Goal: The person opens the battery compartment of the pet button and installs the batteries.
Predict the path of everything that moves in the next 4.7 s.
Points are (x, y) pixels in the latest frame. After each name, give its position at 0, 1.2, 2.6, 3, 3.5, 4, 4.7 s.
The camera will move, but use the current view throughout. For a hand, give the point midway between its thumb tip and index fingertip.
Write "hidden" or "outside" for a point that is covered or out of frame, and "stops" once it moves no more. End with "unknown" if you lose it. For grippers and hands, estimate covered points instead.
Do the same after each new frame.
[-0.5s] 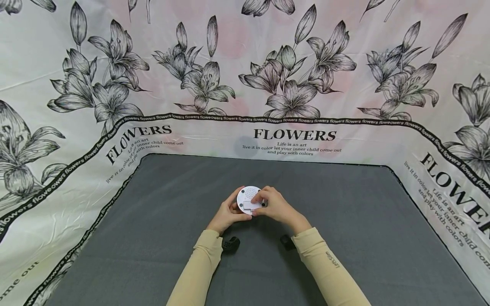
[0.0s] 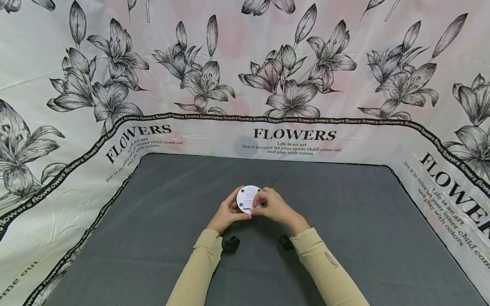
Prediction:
round pink and white pet button: (250, 200) (250, 199) (254, 201) (259, 200) (259, 196) stops
left hand: (251, 200) (250, 200) (251, 201) (253, 202) (251, 190) (255, 193) (258, 196)
right hand: (257, 209) (258, 204) (262, 202) (267, 201) (271, 189) (274, 190) (272, 194)

